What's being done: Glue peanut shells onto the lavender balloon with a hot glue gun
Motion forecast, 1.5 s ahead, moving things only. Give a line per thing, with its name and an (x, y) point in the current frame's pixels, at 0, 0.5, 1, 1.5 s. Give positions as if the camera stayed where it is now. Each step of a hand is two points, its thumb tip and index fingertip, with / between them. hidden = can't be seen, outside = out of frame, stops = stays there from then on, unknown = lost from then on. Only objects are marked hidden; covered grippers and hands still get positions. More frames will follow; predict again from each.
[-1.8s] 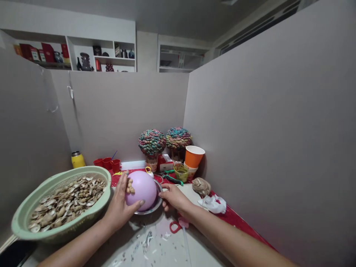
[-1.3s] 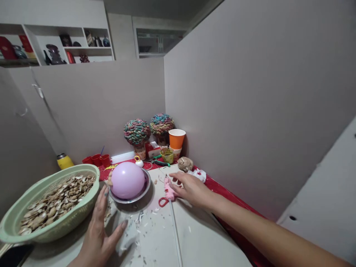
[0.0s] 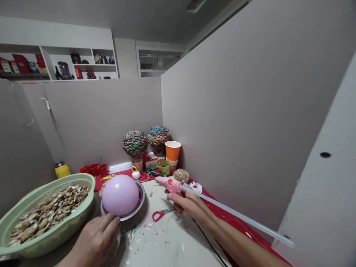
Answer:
pink hot glue gun: (170, 185) (164, 185) (168, 190) (171, 194)
left hand: (112, 227)/(122, 221) (147, 196)/(142, 205) (148, 215)/(145, 228) (121, 220)/(121, 223)
right hand: (168, 194)/(173, 200) (158, 194)/(158, 198) (161, 197)/(163, 207) (160, 197)/(164, 210)

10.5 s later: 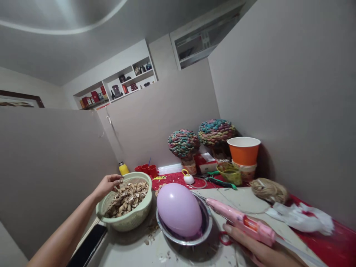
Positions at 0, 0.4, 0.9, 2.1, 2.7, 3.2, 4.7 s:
pink hot glue gun: hidden (264, 226) (249, 227) (247, 226) (245, 222) (233, 197) (235, 232)
peanut shell half: (121, 180) (186, 212) (225, 235) (230, 246) (226, 256) (198, 219) (187, 203)
left hand: (123, 177)/(124, 177) (187, 211)/(181, 206) (232, 235)/(217, 227) (227, 239)/(220, 234) (230, 254)/(215, 240) (199, 215)/(195, 211) (185, 202)/(179, 192)

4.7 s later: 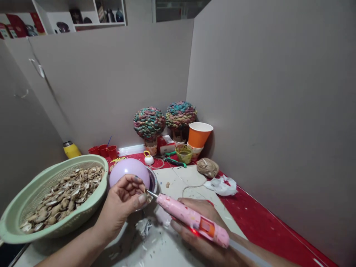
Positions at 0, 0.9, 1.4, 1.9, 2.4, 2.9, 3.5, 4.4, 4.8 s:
pink hot glue gun: (192, 220) (190, 221) (186, 217) (184, 213) (184, 212) (183, 213) (182, 213) (183, 216) (182, 219)
peanut shell half: (147, 196) (148, 194) (148, 194) (148, 191) (146, 191) (144, 188) (142, 186) (147, 189) (149, 189)
left hand: (145, 195)/(139, 183) (148, 195)/(139, 179) (148, 196)/(138, 176) (145, 193)/(136, 174) (143, 192)/(133, 174) (139, 189)/(130, 172) (137, 187)/(126, 169) (142, 190)/(131, 171) (145, 193)/(133, 173)
right hand: (171, 220)/(189, 229) (171, 222)/(188, 229) (169, 219)/(184, 226) (171, 218)/(183, 224) (173, 219)/(187, 223) (177, 220)/(187, 221) (176, 219)/(188, 221) (177, 224)/(189, 226) (176, 226)/(187, 228)

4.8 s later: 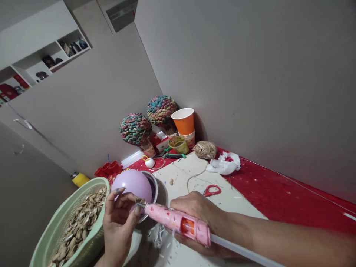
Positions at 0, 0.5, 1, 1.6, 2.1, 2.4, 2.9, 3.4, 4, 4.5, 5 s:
lavender balloon: (132, 189) (132, 189) (132, 189) (132, 189) (132, 189) (132, 189) (132, 189) (132, 189) (132, 189) (132, 189) (139, 198)
pink hot glue gun: (177, 222) (177, 222) (176, 221) (176, 220) (175, 219) (175, 219) (175, 220) (177, 216) (195, 184) (191, 172) (191, 172)
peanut shell half: (141, 201) (138, 201) (134, 200) (132, 201) (132, 204) (133, 203) (132, 201) (138, 203) outside outside outside
left hand: (137, 206)/(122, 190) (133, 205)/(118, 190) (129, 204)/(115, 191) (126, 205)/(113, 191) (127, 207)/(113, 193) (127, 206)/(112, 192) (126, 205)/(113, 191) (132, 207)/(118, 192) outside outside outside
right hand: (173, 231)/(184, 230) (173, 231)/(184, 230) (173, 229)/(184, 229) (172, 227)/(184, 225) (170, 225)/(177, 226) (171, 226)/(180, 225) (170, 228)/(175, 227) (172, 222)/(182, 223) (202, 191)/(204, 185) (118, 195)/(122, 162) (127, 207)/(119, 175)

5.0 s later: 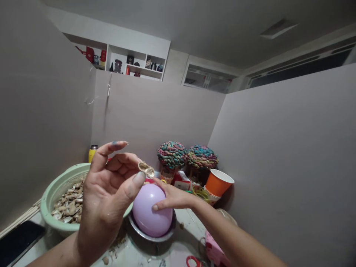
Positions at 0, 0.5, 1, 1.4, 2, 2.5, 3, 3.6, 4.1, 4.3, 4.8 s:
lavender balloon: (152, 210) (154, 206) (155, 206) (157, 206) (157, 207) (160, 208) (160, 209) (161, 211) stops
peanut shell half: (146, 170) (160, 175) (164, 188) hidden hidden hidden (163, 199) (163, 199) (161, 203) stops
left hand: (141, 174)/(126, 148) (156, 173)/(143, 154) (160, 197)/(165, 196) (159, 195)/(166, 195) (160, 196)/(167, 194) (165, 205)/(171, 198) (153, 177)/(154, 174) (156, 188)/(157, 181) (154, 192)/(153, 181) (154, 192)/(155, 183) (154, 195)/(157, 187)
right hand: (153, 212)/(149, 176) (161, 223)/(161, 179) (162, 227)/(164, 180) (164, 228)/(165, 180) (164, 229)/(165, 181) (166, 229)/(170, 182) (167, 231)/(171, 185) (179, 211)/(174, 206) (171, 207)/(165, 206) (170, 207)/(164, 208) (168, 207)/(165, 209)

